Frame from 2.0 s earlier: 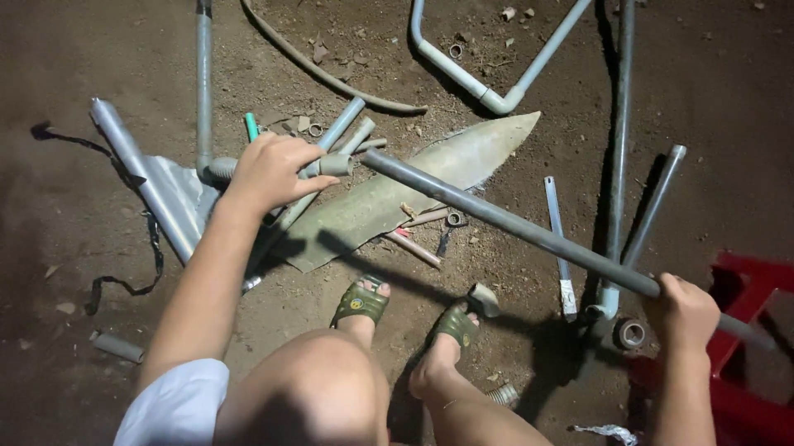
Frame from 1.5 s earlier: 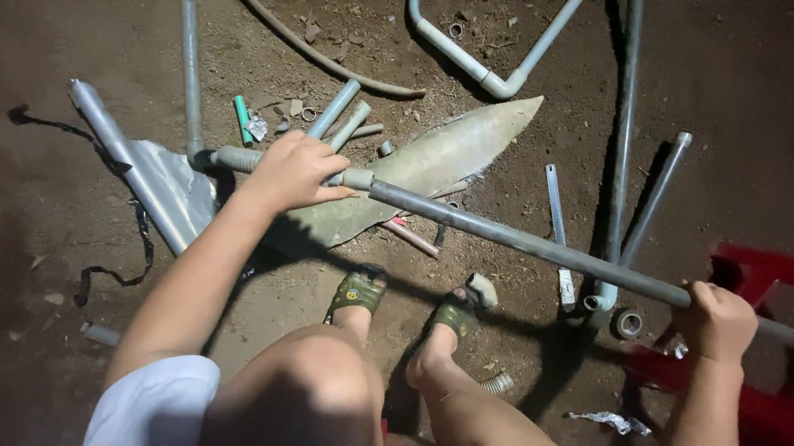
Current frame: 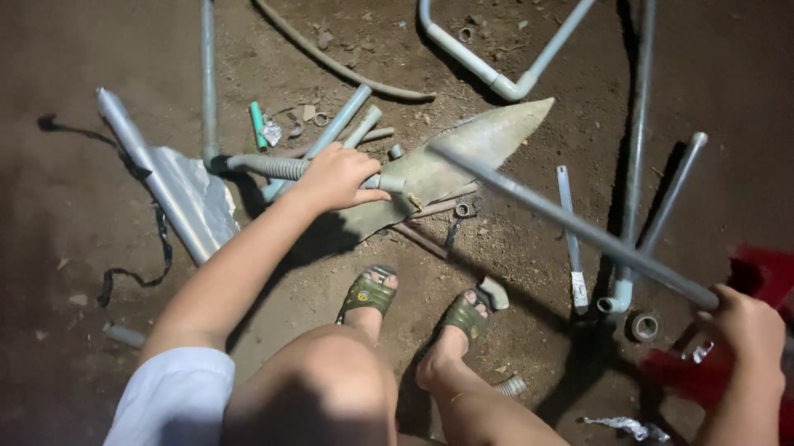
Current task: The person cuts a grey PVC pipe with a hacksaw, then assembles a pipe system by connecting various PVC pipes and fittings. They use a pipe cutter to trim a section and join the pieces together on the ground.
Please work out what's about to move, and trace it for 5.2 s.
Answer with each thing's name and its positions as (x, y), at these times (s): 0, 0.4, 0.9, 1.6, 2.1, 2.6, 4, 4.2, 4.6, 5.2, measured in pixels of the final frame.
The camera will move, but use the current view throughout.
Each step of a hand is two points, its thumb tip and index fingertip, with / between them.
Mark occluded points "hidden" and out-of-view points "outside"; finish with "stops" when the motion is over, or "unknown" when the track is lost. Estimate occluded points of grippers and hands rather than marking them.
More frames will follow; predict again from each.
long dark grey PVC pipe: (595, 235) (657, 195) (696, 263) (700, 235) stops
grey corrugated hose with fittings and attached pipe: (298, 170) (319, 194) (358, 153) (347, 155) (338, 121) (338, 114) (338, 114) (338, 114) (338, 114) (349, 121)
hacksaw blade with taped handle: (571, 235) (571, 235) (571, 235) (571, 239) (565, 247) (558, 248) (547, 249) (548, 250) (562, 248) (562, 248)
greenish-grey PVC pipe with socket end: (350, 142) (350, 142) (350, 142) (350, 142) (350, 142) (349, 146) (382, 198) (406, 200) (433, 225) (595, 320)
left hand: (386, 199)/(369, 177) (379, 225)/(391, 204) (390, 154)/(397, 119) (344, 170)/(344, 139) (282, 133)/(277, 131) (340, 146)/(332, 134) (366, 210)/(364, 189) (387, 206)/(386, 188) (414, 235)/(418, 214) (451, 176)/(448, 160)
right hand: (702, 322)/(717, 291) (644, 291)/(672, 286) (656, 312)/(679, 309) (568, 301)/(584, 287) (556, 299)/(572, 290) (550, 296)/(555, 299) (545, 307)/(556, 309) (541, 306)/(566, 299) (510, 263)/(533, 244) (567, 309)/(574, 310)

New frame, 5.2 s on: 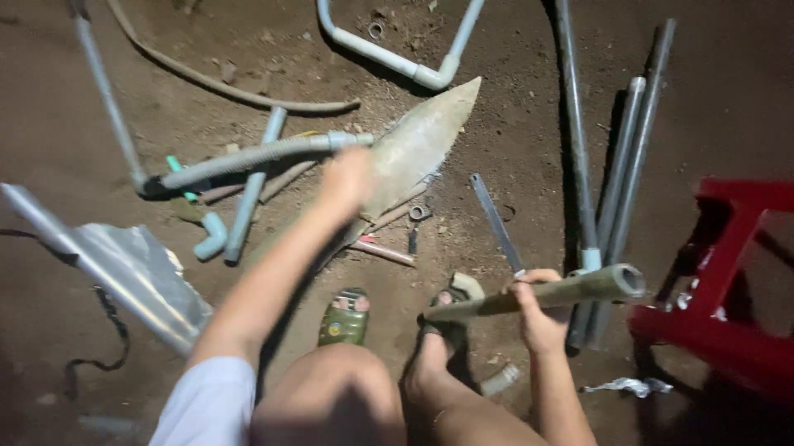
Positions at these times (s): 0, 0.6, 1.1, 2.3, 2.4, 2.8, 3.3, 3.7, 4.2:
grey corrugated hose with fittings and attached pipe: (258, 155) (277, 191) (280, 197) (323, 192) (325, 192) (326, 197) (319, 200) stops
greenish-grey PVC pipe with socket end: (533, 297) (551, 273) (557, 280) (577, 293) (574, 294) (571, 300) (592, 292) (580, 285) (580, 288)
left hand: (377, 181)/(371, 165) (328, 203)/(332, 170) (334, 212)/(340, 194) (382, 198)/(386, 194) (384, 196)/(388, 193) (387, 198)/(382, 203) (382, 203)/(376, 208) stops
right hand: (514, 288)/(522, 287) (495, 267)/(505, 250) (489, 270)/(500, 252) (521, 290)/(521, 277) (518, 290)/(519, 280) (508, 294)/(513, 284) (512, 282)/(519, 270) (517, 275)/(523, 261) (512, 278)/(519, 261)

